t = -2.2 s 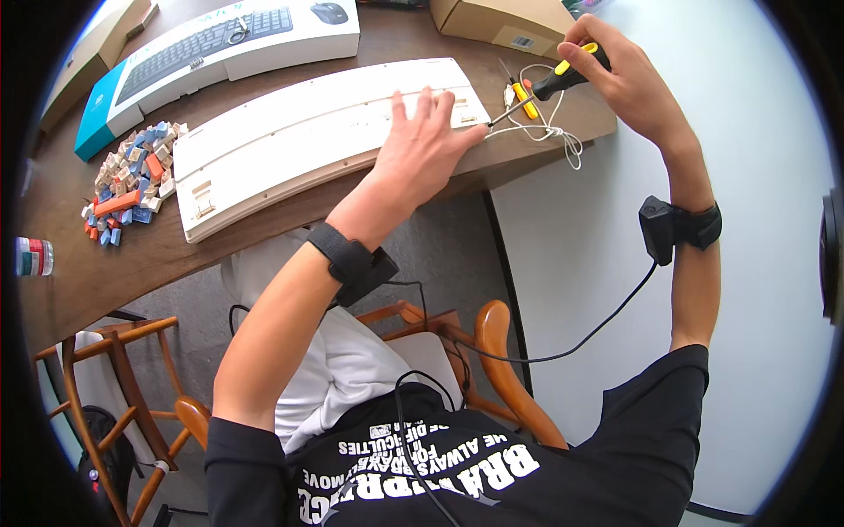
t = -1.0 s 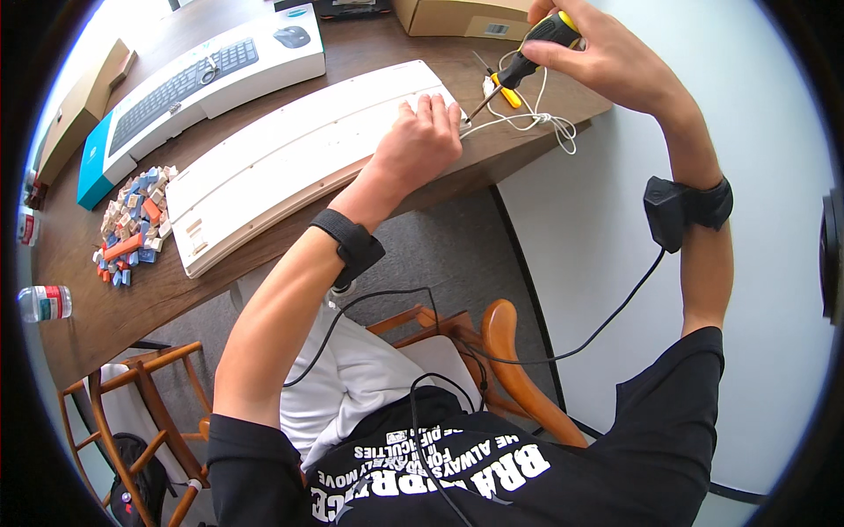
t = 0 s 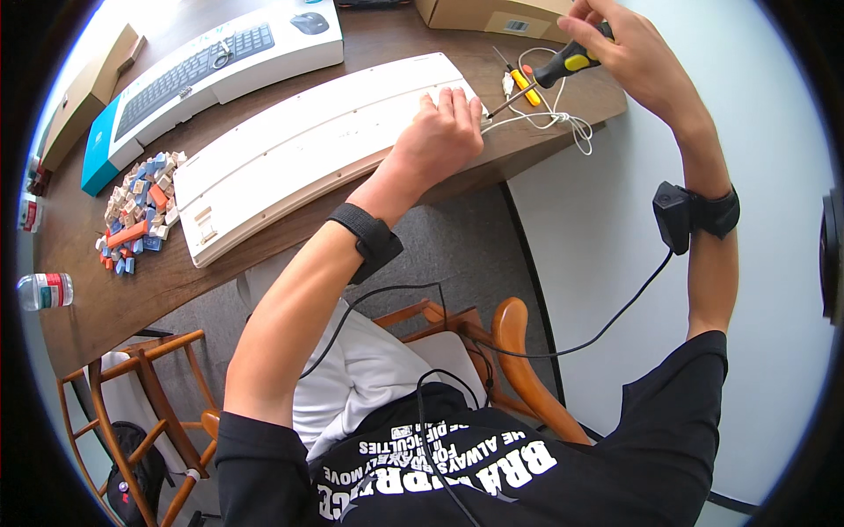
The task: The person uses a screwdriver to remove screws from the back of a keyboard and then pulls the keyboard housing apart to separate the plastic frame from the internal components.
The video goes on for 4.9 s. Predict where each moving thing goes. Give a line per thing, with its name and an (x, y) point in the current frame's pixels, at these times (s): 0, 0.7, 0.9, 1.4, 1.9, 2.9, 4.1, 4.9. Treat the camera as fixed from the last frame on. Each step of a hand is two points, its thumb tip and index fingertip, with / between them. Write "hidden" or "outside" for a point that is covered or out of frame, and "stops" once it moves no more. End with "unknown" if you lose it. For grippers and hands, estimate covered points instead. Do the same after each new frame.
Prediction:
black and yellow screwdriver: (549, 74) (547, 72) (554, 69) (565, 51) (501, 67) stops
small dark screw: hidden (486, 117) (487, 107) (471, 66) (383, 80) (177, 76) (196, 80) (194, 87)
left hand: (460, 119)/(464, 97) (458, 119)/(463, 97) (459, 119)/(465, 97) (469, 139)/(458, 94) (388, 94)/(370, 69) (171, 81)/(172, 77) (192, 75)/(192, 73) (191, 75)/(193, 80)
right hand: (562, 40)/(568, 11) (575, 44)/(583, 32) (593, 41)/(596, 33) (622, 36)/(623, 37) (570, 52)/(563, 55) (540, 72)/(537, 69) (549, 73)/(543, 70) (549, 72)/(542, 69)

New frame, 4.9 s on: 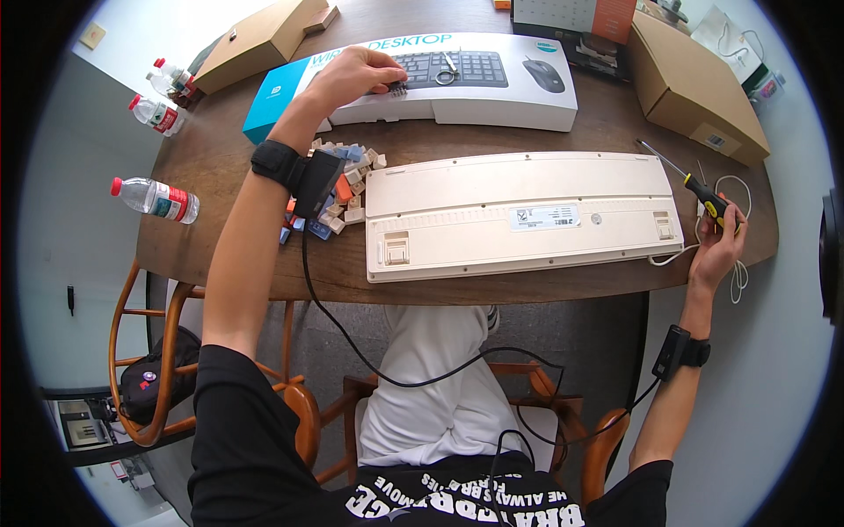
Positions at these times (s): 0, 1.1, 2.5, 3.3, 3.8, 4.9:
white keyboard body: (527, 213) (527, 213) (527, 213) (531, 198) stops
left hand: (402, 73)/(401, 77) (406, 78)/(405, 81) (380, 148)/(393, 119) (447, 257)/(443, 196) (442, 247)/(475, 213) (436, 237)/(470, 208)

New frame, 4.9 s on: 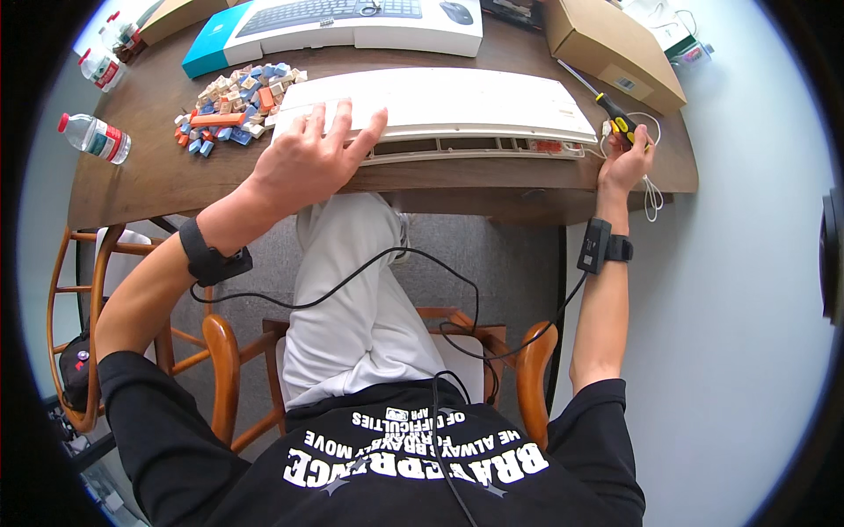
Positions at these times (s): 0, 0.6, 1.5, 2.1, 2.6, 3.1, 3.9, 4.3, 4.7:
black and yellow screwdriver: (605, 103) (609, 104) (606, 107) (601, 115) (576, 112) stops
white keyboard body: (442, 105) (449, 99) (449, 94) (449, 86) (440, 73) (442, 65) (449, 71) (439, 78) (416, 114)
white plastic keyboard frame: (442, 142) (442, 142) (442, 142) (442, 142) (442, 142) (429, 113) (456, 167) (497, 207) (621, 205)
left hand: (347, 136)/(379, 105) (343, 117)/(394, 99) (348, 134)/(355, 125) (339, 115)/(353, 107) (339, 92)/(355, 86) (337, 80)/(367, 72) (326, 84)/(366, 80) (321, 85)/(353, 79) (317, 104)/(340, 95)
right hand: (644, 126)/(635, 126) (647, 129)/(639, 130) (640, 128)/(635, 127) (604, 132)/(617, 124) (625, 141)/(630, 130) (533, 178)/(535, 143) (553, 195)/(549, 179) (630, 220)/(627, 202) (735, 264)/(741, 239)

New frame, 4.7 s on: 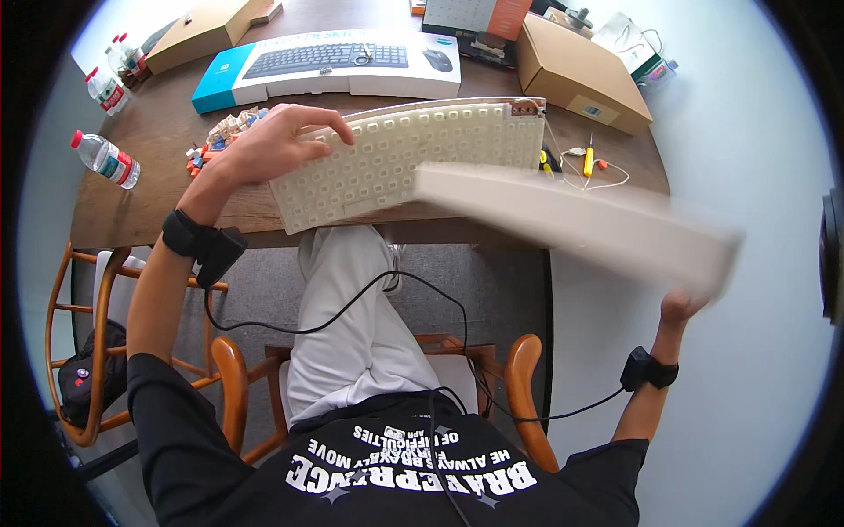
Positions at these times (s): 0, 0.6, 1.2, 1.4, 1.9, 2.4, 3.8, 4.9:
white keyboard body: (406, 155) (394, 185) (415, 186) (410, 185) (419, 180) (427, 180) (415, 172) (415, 172)
white plastic keyboard frame: (580, 221) (696, 154) (653, 107) (628, 87) (623, 126) (611, 76) (411, 180) (437, 94)
left hand: (323, 147)/(342, 140) (314, 172)/(328, 163) (337, 167)/(350, 151) (330, 168)/(342, 150) (334, 153)/(349, 138) (338, 152)/(351, 138) (368, 293)/(369, 277) (410, 127)/(406, 122)
right hand: (699, 261)/(703, 238) (702, 223)/(690, 206) (669, 149)/(660, 154) (643, 124)/(635, 129) (636, 104)/(627, 100) (635, 106)/(628, 102) (460, 304)/(461, 268) (492, 179)/(483, 177)

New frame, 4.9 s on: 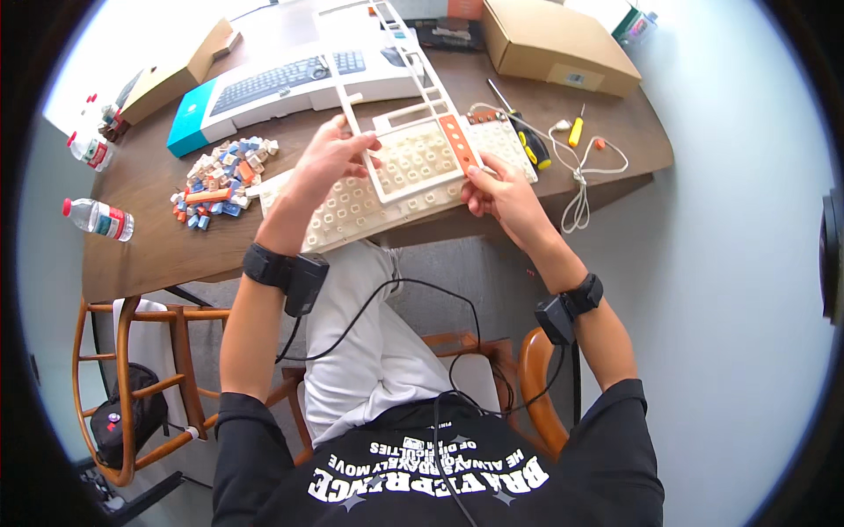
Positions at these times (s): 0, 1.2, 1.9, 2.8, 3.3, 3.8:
white plastic keyboard frame: (393, 92) (384, 117) stops
left hand: (373, 132)/(372, 127) (287, 163)/(284, 132) (186, 214)/(184, 220) (189, 212)/(187, 218) (186, 213)/(185, 217) (183, 217)/(184, 217)
right hand: (470, 169)/(461, 169) (525, 183)/(520, 173) (510, 198)/(505, 157) (509, 198)/(506, 156) (508, 200)/(507, 157) (643, 182)/(638, 165)

